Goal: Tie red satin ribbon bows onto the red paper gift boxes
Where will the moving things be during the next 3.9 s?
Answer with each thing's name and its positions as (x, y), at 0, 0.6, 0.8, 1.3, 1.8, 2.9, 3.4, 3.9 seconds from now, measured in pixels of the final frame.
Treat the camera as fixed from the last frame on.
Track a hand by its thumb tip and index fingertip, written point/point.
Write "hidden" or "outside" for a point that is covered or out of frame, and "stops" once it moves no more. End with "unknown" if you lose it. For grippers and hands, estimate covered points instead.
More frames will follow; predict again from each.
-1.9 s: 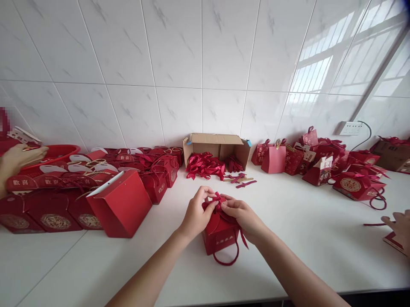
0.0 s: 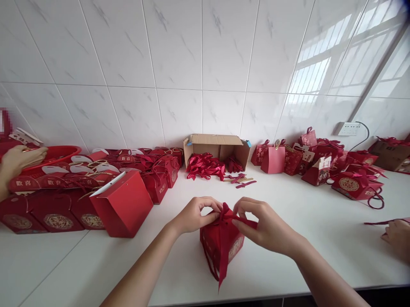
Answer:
left hand: (219, 214)/(223, 218) (218, 214)/(219, 220) (213, 211)/(213, 217) (215, 217)/(216, 219) (220, 229)/(217, 224) (227, 211)/(218, 211) (228, 213)/(217, 212) (229, 217)/(216, 212)
right hand: (238, 223)/(246, 230) (230, 212)/(221, 215) (234, 214)/(219, 222) (231, 220)/(217, 230) (230, 222)/(218, 233) (231, 220)/(219, 229) (231, 210)/(236, 212) (234, 203)/(242, 206)

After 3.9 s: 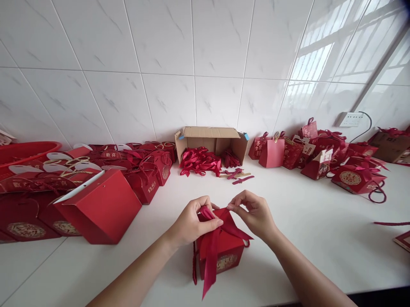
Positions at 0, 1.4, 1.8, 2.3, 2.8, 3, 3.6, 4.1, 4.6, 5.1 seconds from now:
red gift box with rope handles: (220, 248) (221, 249) (222, 249) (220, 248) (215, 257) (212, 259) (216, 259) (224, 256) stops
red satin ribbon: (217, 224) (220, 224) (221, 224) (221, 221) (219, 224) (218, 225) (219, 227) (222, 231) stops
left hand: (223, 221)/(208, 216) (224, 224)/(214, 218) (223, 217)/(209, 218) (222, 220)/(206, 219) (220, 225)/(202, 222) (218, 227)/(200, 223) (221, 226)/(205, 225) (209, 219)/(205, 230) (214, 223)/(210, 231) (215, 225)/(209, 233)
right hand: (229, 206)/(238, 209) (229, 213)/(224, 212) (231, 207)/(231, 206) (234, 204)/(231, 209) (237, 210)/(233, 215) (235, 211)/(234, 218) (234, 208)/(232, 214) (230, 208)/(222, 210) (228, 225)/(222, 212) (223, 238)/(217, 227)

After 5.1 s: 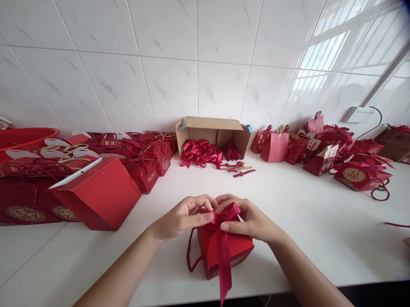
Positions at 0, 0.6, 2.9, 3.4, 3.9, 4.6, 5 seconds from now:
red gift box with rope handles: (225, 244) (225, 244) (301, 164) stops
red satin ribbon: (222, 220) (222, 221) (309, 153) stops
red tapered paper gift box: hidden (42, 252) hidden (181, 189) (192, 181) stops
right hand: (222, 228)/(217, 218) (221, 225)/(228, 222) (268, 190)/(264, 184) (260, 193)/(256, 189) (248, 176)/(247, 173) (243, 169)/(239, 165) (248, 162)/(245, 162)

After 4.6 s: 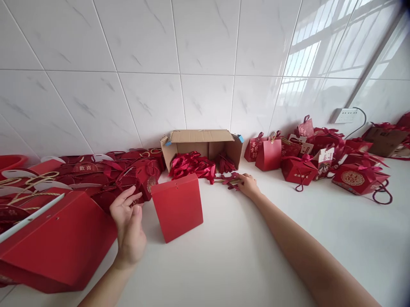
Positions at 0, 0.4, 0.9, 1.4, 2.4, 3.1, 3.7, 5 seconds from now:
red tapered paper gift box: (179, 207) (179, 207) (179, 207) (179, 207) (179, 207) (179, 207) (179, 207) (203, 243)
gold handle strap: (234, 179) (239, 178) (244, 152) (221, 199) (215, 230) (255, 288) outside (243, 282)
left hand: (138, 204)/(132, 191) (147, 206)/(138, 191) (144, 207)/(138, 198) (204, 244)/(206, 238) (211, 252)/(208, 260) (216, 258)/(212, 266) (216, 253)/(211, 266) (198, 225)/(196, 226)
right hand: (240, 183)/(234, 178) (244, 175)/(241, 175) (249, 164)/(251, 165) (217, 228)/(218, 231) (215, 265)/(213, 257) (213, 268)/(213, 269) (218, 261)/(209, 274) (211, 231)/(209, 238)

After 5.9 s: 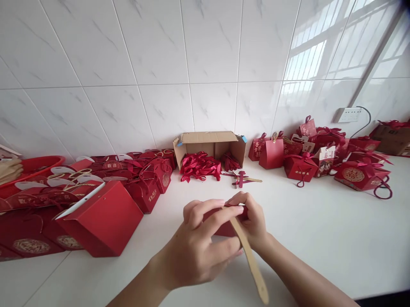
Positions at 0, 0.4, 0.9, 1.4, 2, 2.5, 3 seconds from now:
red tapered paper gift box: (226, 224) (216, 218) (221, 244) (220, 245) (220, 214) (221, 211) (217, 220)
gold handle strap: (250, 254) (218, 195) (231, 213) (231, 219) (227, 248) (225, 251) (230, 227)
left hand: (229, 240)/(236, 245) (207, 195)/(226, 196) (230, 209)/(235, 214) (229, 215)/(239, 222) (211, 237)/(231, 237) (202, 238)/(227, 246) (213, 221)/(216, 212)
right hand: (226, 211)/(232, 210) (224, 223)/(229, 229) (226, 234)/(236, 229) (226, 234)/(236, 230) (231, 223)/(235, 231) (231, 226)/(231, 237) (235, 220)/(239, 224)

